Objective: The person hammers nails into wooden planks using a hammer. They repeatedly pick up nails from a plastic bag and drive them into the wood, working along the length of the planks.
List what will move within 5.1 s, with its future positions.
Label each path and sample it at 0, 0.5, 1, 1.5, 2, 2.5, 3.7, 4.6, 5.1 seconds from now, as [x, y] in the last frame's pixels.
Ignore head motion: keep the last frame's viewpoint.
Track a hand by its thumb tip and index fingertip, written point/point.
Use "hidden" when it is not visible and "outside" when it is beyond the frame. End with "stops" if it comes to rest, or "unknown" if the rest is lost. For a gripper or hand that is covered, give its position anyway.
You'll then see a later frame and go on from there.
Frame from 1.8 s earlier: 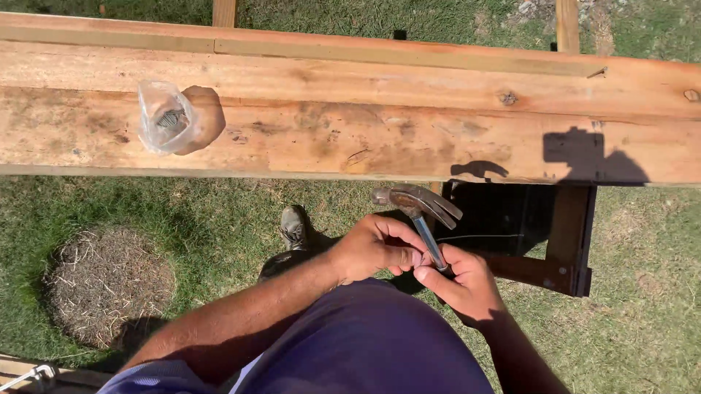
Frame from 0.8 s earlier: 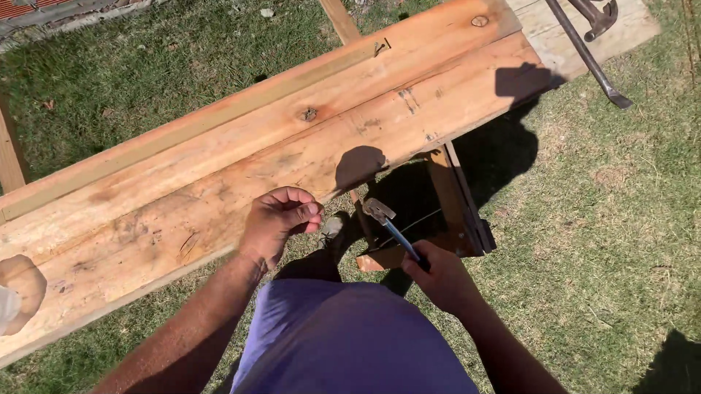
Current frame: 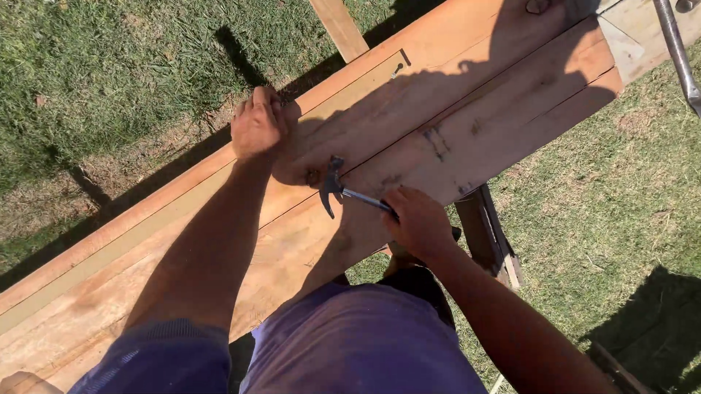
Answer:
claw hammer with steel shaft and black grip: [359, 197] [356, 198] [356, 198] [356, 198] [356, 198] [365, 196] [481, 342] hidden hidden
left hand: [275, 102]/[275, 102] [266, 109]/[265, 109] [263, 109]/[262, 109] [263, 108]/[262, 109] [270, 112]/[266, 107] [274, 109]/[268, 103] [285, 105]/[285, 108] stops
right hand: [384, 213]/[387, 197] [435, 84]/[430, 73] [414, 101]/[399, 88] [408, 81]/[408, 82] [380, 123]/[392, 126] [384, 210]/[388, 197] [483, 352]/[480, 354] [481, 354]/[484, 355] [485, 349]/[487, 347]

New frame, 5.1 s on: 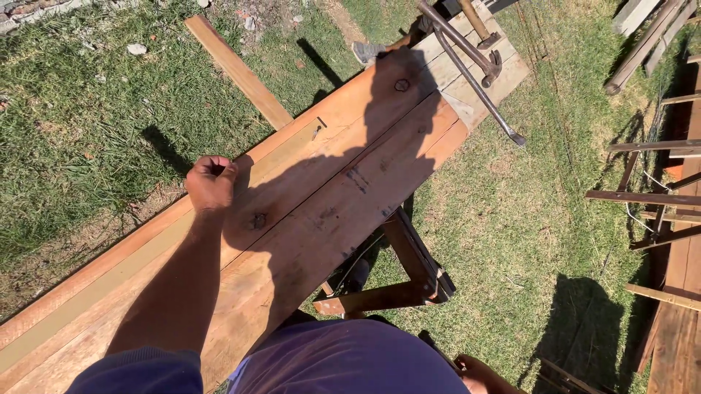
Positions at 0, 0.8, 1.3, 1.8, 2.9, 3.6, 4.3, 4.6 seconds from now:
claw hammer with steel shaft and black grip: hidden hidden [461, 324] [486, 315] [369, 208] [363, 212] stops
left hand: [232, 165]/[231, 166] [234, 167]/[233, 165] [228, 164]/[223, 164] [252, 152]/[249, 150] [276, 126]/[273, 124] [305, 124]/[311, 119] [316, 117]/[316, 112] [315, 119]/[319, 115]
right hand: [449, 369]/[450, 368] [453, 360]/[451, 360] [463, 335]/[466, 341] [496, 326]/[502, 332] [387, 219]/[382, 213] [380, 220]/[371, 212] stops

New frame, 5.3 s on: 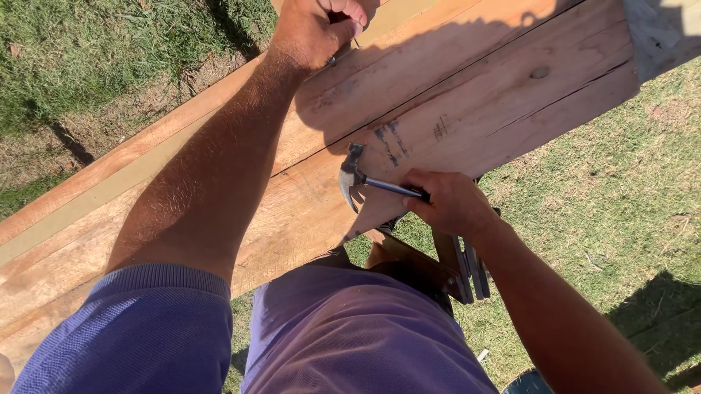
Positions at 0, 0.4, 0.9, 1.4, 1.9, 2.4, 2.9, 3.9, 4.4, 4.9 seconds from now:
claw hammer with steel shaft and black grip: [384, 185] [385, 184] [411, 90] [408, 62] [412, 59] [413, 58] [395, 59] [419, 60] [410, 55] [404, 47]
left hand: [354, 26]/[362, 27] [358, 24]/[365, 26] [363, 27]/[369, 29] [368, 29]/[377, 31] [371, 27]/[380, 27] [368, 27]/[379, 30] [370, 27]/[378, 27] [371, 41]/[372, 20] [382, 43]/[363, 15] [380, 45]/[363, 13]
right hand: [407, 201]/[404, 187] [407, 201]/[407, 188] [422, 112]/[407, 130] [413, 91]/[403, 113] [412, 88]/[406, 112] [412, 88]/[407, 114] [410, 85]/[406, 113] [429, 88]/[420, 110] [424, 80]/[415, 101] [419, 71]/[413, 94]

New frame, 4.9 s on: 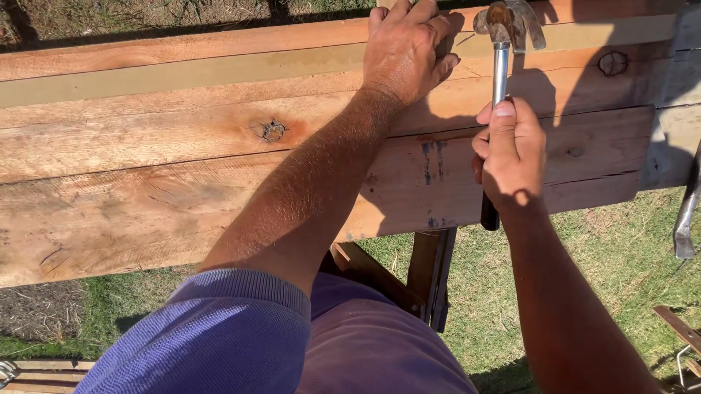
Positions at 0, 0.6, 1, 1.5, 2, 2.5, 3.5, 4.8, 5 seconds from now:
claw hammer with steel shaft and black grip: [501, 74] [482, 82] [489, 85] [526, 114] [519, 104] [509, 66] stops
left hand: [453, 62]/[456, 25] [455, 58]/[454, 25] [455, 59]/[453, 23] [453, 63]/[456, 22] [455, 59]/[456, 34] [462, 60]/[450, 34] [452, 53]/[457, 40] [439, 74]/[453, 24] [438, 73]/[454, 18]
right hand: [507, 102]/[484, 122] [505, 100]/[485, 123] [500, 107]/[480, 133] [528, 141]/[506, 159] [518, 129]/[500, 149] [521, 84]/[501, 113] [515, 76]/[496, 111] stops

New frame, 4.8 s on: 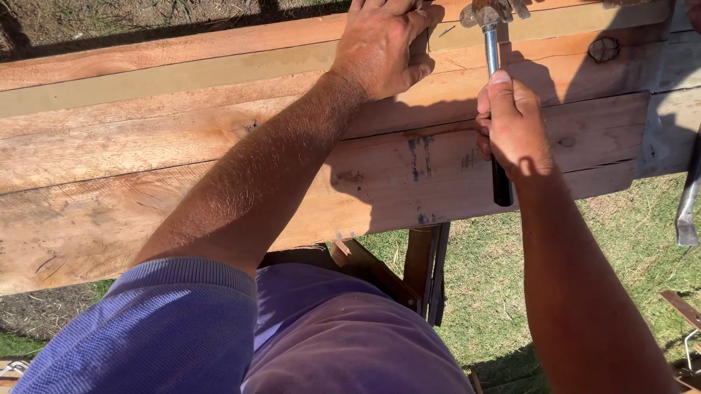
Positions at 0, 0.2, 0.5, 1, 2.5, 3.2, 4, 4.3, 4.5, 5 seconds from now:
claw hammer with steel shaft and black grip: [492, 53] [492, 57] [491, 56] [487, 62] [568, 27] [512, 58] [536, 41] [470, 63] [606, 27] [505, 53]
left hand: [424, 71]/[435, 19] [423, 69]/[436, 13] [428, 61]/[434, 13] [438, 56]/[438, 12] stops
right hand: [501, 73]/[483, 109] [502, 73]/[485, 109] [500, 75]/[483, 111] [496, 81]/[479, 116] [556, 70]/[516, 108] [517, 80]/[489, 115] [537, 68]/[503, 101] [485, 87]/[465, 117] [583, 62]/[531, 88] [515, 82]/[486, 115]

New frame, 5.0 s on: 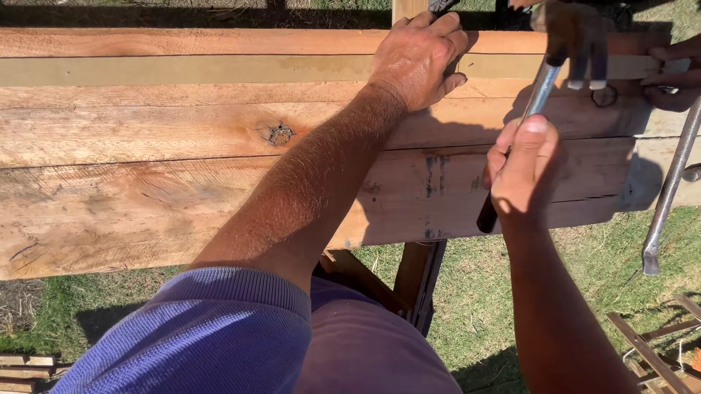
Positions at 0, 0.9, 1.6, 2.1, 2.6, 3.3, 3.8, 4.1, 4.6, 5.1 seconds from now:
claw hammer with steel shaft and black grip: [540, 92] [513, 98] [497, 113] [407, 251] [289, 243] [209, 266] [253, 276] [259, 276] [320, 282] [518, 297]
small steel nail: hidden hidden hidden hidden hidden hidden hidden outside [139, 189] [454, 267]
left hand: [461, 82]/[465, 41] [456, 84]/[465, 37] [449, 88]/[457, 37] [220, 307]/[217, 283] outside outside outside outside [135, 190]/[128, 179] [457, 259]/[447, 246]
right hand: [548, 120]/[512, 145] [519, 120]/[491, 145] [499, 134]/[474, 164] [420, 273]/[432, 288] [298, 261]/[324, 276] [217, 289]/[238, 313] [258, 306]/[266, 322] [265, 304]/[271, 321] [327, 308]/[333, 312] [471, 302]/[468, 289]

